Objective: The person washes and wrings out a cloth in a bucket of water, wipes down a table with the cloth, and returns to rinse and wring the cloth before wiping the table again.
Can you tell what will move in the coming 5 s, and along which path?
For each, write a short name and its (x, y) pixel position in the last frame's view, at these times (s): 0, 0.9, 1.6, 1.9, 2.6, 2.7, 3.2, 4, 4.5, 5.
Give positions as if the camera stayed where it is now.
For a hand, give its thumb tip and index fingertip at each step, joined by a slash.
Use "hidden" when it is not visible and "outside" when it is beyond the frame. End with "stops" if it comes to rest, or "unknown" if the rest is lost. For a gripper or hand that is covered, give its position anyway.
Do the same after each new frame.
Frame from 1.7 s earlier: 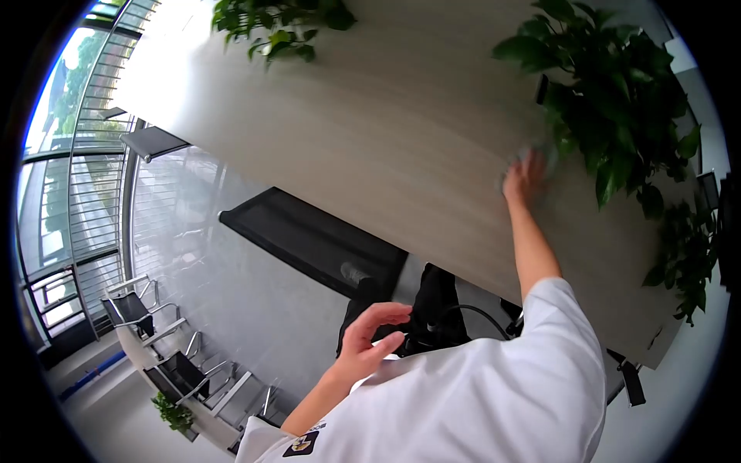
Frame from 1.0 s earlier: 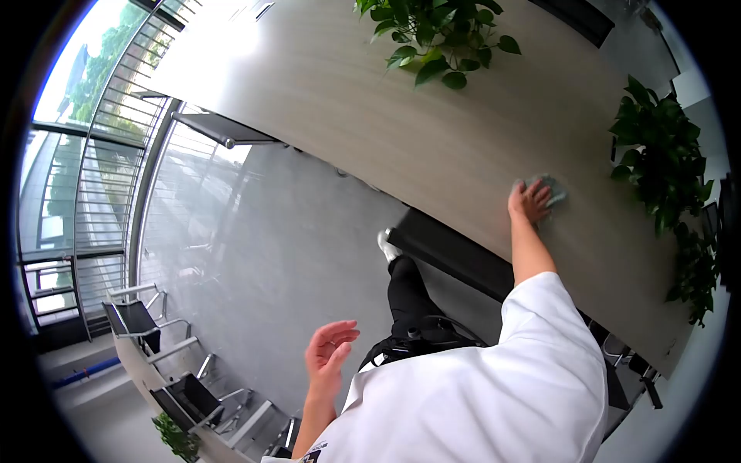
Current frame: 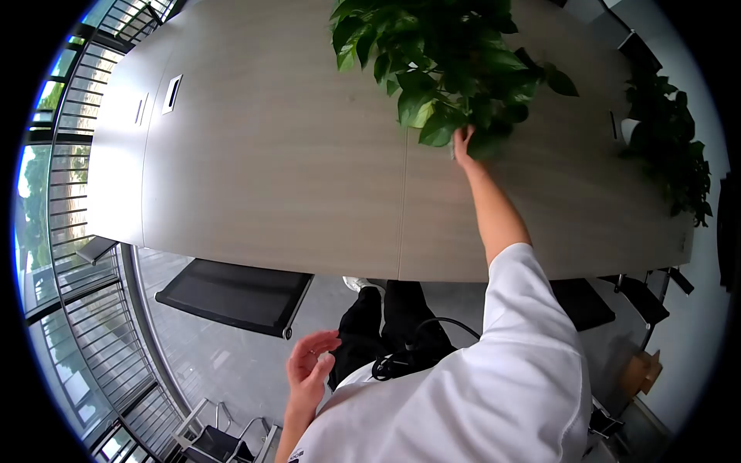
gray-green cleaning cloth: (454, 148) (368, 92) (378, 120) (276, 203) (390, 208) (356, 202) (164, 197) (336, 158) (246, 61) (311, 59)
left hand: (330, 356)/(328, 334) (337, 347)/(330, 327) (294, 357)/(291, 334) (275, 376)/(269, 352) (188, 396)/(185, 379) (181, 389)/(176, 373) (129, 341)/(130, 329) (141, 269)/(145, 257) (152, 239)/(159, 233) (164, 246)/(169, 238)
right hand: (455, 128)/(470, 114) (364, 95)/(369, 76) (359, 135)/(365, 111) (272, 233)/(261, 211) (362, 207)/(389, 191) (331, 208)/(354, 188) (159, 222)/(155, 204) (310, 148)/(333, 139) (231, 75)/(237, 60) (293, 71)/(308, 53)

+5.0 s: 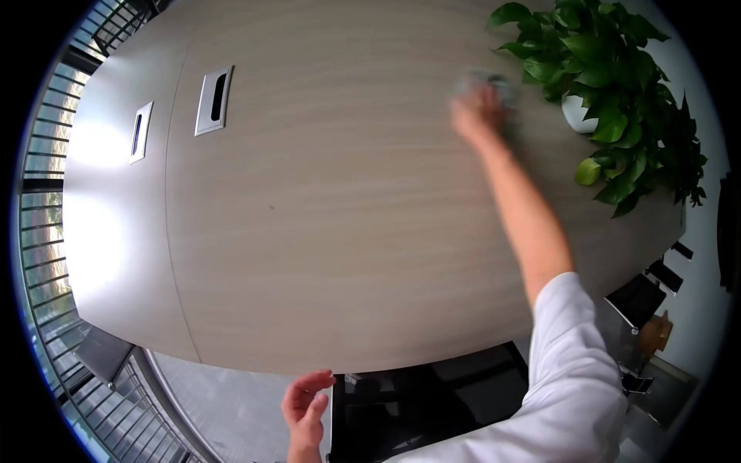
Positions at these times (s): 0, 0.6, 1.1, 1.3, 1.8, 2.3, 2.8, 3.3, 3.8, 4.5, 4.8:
gray-green cleaning cloth: (485, 93) (324, 181) (200, 325) (180, 389) (202, 281) (101, 289) (92, 299) (93, 245) (83, 156) (113, 92) (121, 101)
left hand: (325, 395)/(319, 376) (254, 445)/(248, 428) outside outside (102, 442)/(99, 436) unknown
right hand: (456, 101)/(473, 82) (318, 208)/(324, 187) (207, 342)/(196, 326) (177, 382)/(170, 377) (180, 254)/(187, 252) (96, 285)/(97, 275) (89, 280)/(89, 276) (92, 228)/(96, 229) (83, 147)/(88, 151) (113, 89)/(113, 98) (115, 108)/(117, 111)

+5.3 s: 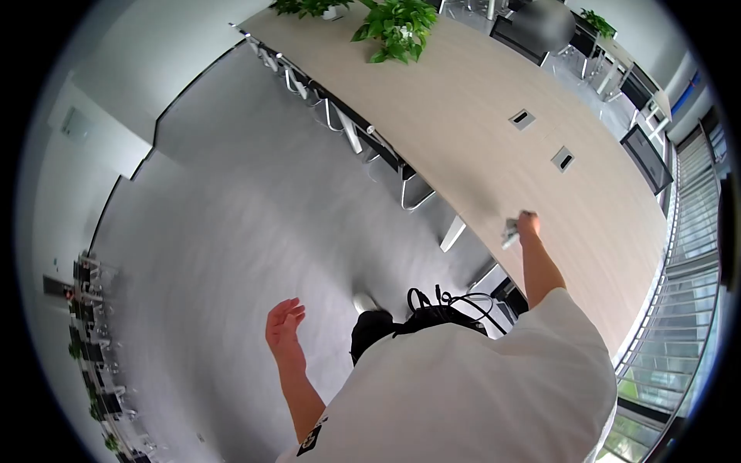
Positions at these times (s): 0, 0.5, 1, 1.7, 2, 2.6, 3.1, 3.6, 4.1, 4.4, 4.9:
gray-green cleaning cloth: (512, 231) (434, 143) (414, 82) (461, 86) (414, 59) (378, 63) (356, 55) (382, 93) (368, 52) (380, 49) (302, 52)
left hand: (291, 314)/(290, 302) (258, 133)/(263, 127) (321, 74)/(328, 70) (313, 57)/(318, 56) (294, 56)/(299, 56) (288, 52)/(296, 50) (287, 48)/(293, 49) (278, 47)/(285, 45) (271, 43)/(278, 42) (275, 41)/(281, 42) (283, 37)/(288, 37)
right hand: (520, 217)/(520, 216) (444, 130)/(446, 136) (403, 91)/(406, 82) (451, 89)/(461, 85) (400, 66)/(406, 59) (372, 68)/(379, 61) (349, 57)/(356, 53) (376, 93)/(388, 93) (363, 52)/(372, 50) (376, 48)/(386, 45) (294, 57)/(294, 55)

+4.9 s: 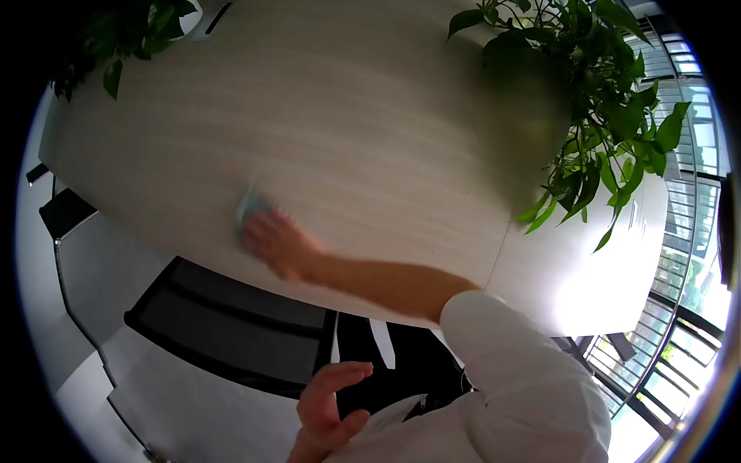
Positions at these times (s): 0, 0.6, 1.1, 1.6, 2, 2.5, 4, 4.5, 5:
gray-green cleaning cloth: (257, 213) (397, 194) (505, 252) (442, 234) (172, 200) (353, 119) (204, 64) (135, 81) (184, 74)
left hand: (370, 409)/(359, 372) (339, 435)/(330, 401) outside/(342, 455) outside (117, 440)/(103, 421) (62, 324)/(57, 296) (58, 254)/(62, 236) (48, 236)/(59, 224) (51, 232)/(55, 214)
right hand: (264, 255)/(246, 239) (375, 223)/(377, 193) (487, 267)/(499, 246) (420, 250)/(428, 226) (175, 234)/(165, 211) (333, 132)/(350, 115) (194, 72)/(211, 54) (124, 103)/(129, 88) (174, 88)/(185, 70)

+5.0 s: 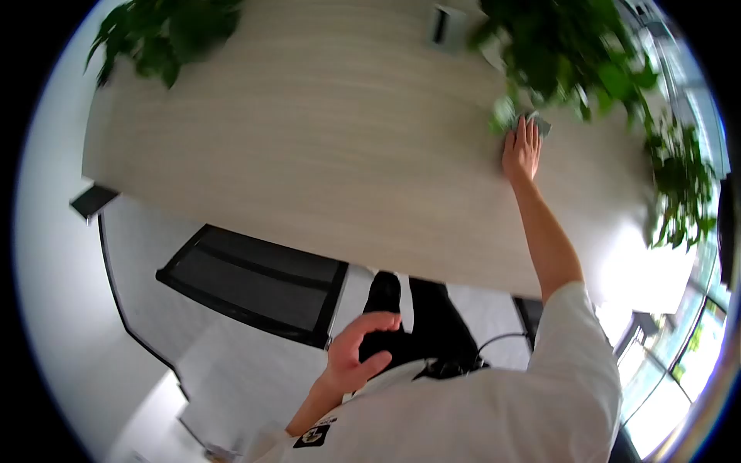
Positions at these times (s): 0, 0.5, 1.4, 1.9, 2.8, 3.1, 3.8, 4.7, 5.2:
gray-green cleaning cloth: (531, 127) (441, 39) (437, 155) (302, 161) (158, 121) (194, 87) hidden outside (409, 154)
left hand: (387, 355)/(388, 321) (382, 347)/(375, 315) (284, 436)/(271, 417) (182, 404)/(162, 376) (115, 192)/(124, 178) (116, 158)/(129, 149) (122, 151)/(134, 143) (135, 144)/(151, 138) (120, 145)/(137, 140)
right hand: (508, 133)/(520, 118) (418, 55)/(423, 40) (406, 161)/(423, 140) (299, 185)/(297, 157) (155, 144)/(154, 130) (193, 105)/(194, 89) (185, 87)/(186, 76) (277, 9)/(282, 4) (395, 131)/(420, 133)

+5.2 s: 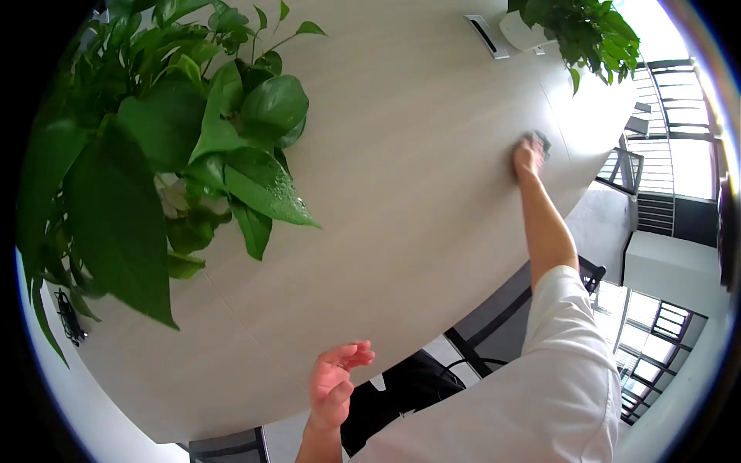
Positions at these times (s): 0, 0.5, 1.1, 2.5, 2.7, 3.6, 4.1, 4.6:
gray-green cleaning cloth: (536, 146) (421, 187) (266, 222) (179, 396) (190, 392) (249, 371) (496, 279) (296, 358)
left hand: (348, 383)/(351, 348) (334, 450)/(336, 418) outside/(296, 462) outside/(266, 461) outside outside outside outside
right hand: (518, 137)/(524, 128) (409, 219)/(406, 193) (243, 236)/(250, 205) (174, 365)/(164, 361) (165, 263)/(159, 238) (265, 391)/(249, 381) (475, 275)/(497, 267) (301, 374)/(286, 359)

